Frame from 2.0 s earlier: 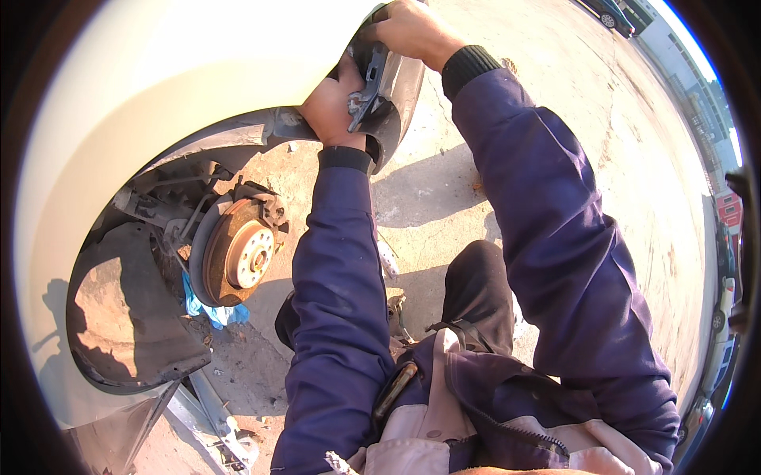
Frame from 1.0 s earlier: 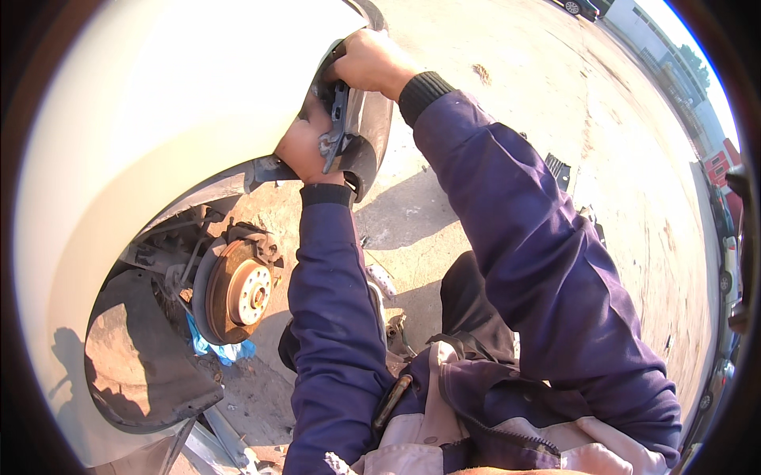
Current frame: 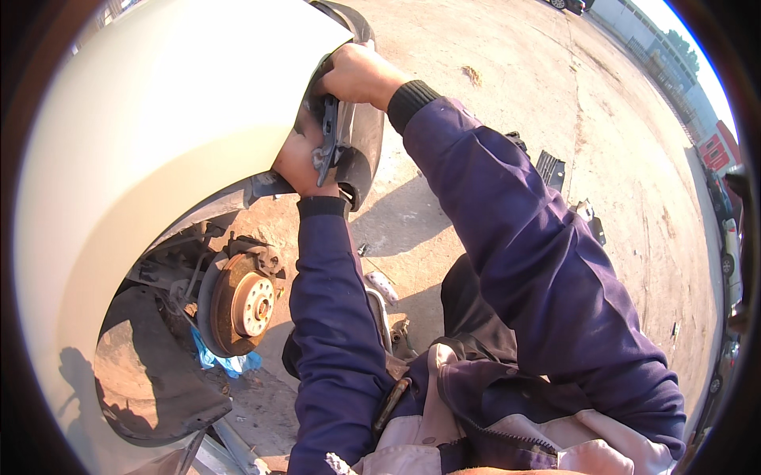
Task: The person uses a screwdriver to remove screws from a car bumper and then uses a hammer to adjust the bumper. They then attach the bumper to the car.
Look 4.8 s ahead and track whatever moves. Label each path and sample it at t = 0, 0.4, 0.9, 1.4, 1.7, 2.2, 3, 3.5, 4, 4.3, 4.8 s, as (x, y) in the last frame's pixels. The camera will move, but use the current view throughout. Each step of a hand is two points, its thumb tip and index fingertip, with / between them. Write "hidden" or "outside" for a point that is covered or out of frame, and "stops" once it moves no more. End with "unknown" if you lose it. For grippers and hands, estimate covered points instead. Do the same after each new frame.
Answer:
left hand: (305, 102)/(278, 99) (304, 100)/(282, 103) (301, 102)/(289, 103) (297, 106)/(287, 104) (299, 107)/(290, 107) (299, 105)/(291, 104) (297, 107)/(285, 108) (300, 106)/(290, 104) stops

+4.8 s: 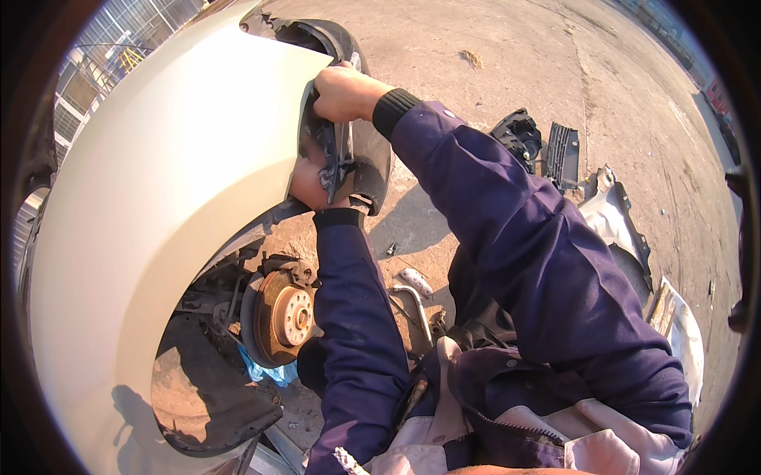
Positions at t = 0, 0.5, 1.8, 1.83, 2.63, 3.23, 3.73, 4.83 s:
right hand: (324, 110)/(328, 106) (320, 109)/(326, 106) (319, 110)/(324, 104) (320, 111)/(325, 104) (323, 111)/(326, 104) (319, 109)/(324, 100) (324, 115)/(326, 109) (314, 104)/(312, 100)

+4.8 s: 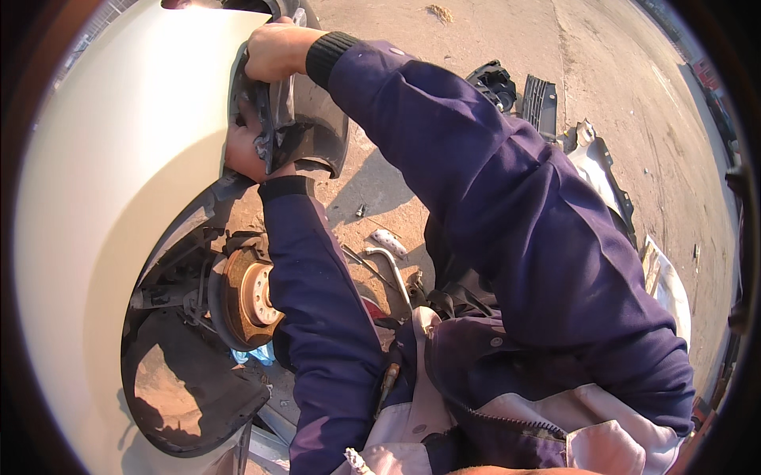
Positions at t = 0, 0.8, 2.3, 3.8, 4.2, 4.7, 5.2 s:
black car bumper: (312, 107) (307, 119) (375, 71) (349, 82) (359, 62) (269, 82) (269, 82)
left hand: (248, 92)/(244, 103) (249, 98)/(236, 101) (226, 135)/(236, 113) (188, 156)/(197, 149) (205, 156)/(215, 149) (272, 204)/(278, 195) (307, 292)/(302, 289)
right hand: (258, 69)/(258, 65) (241, 80)/(234, 74) (441, 160)/(436, 149) (496, 320)/(497, 329) (500, 278)/(503, 285) (458, 170)/(456, 168) unknown

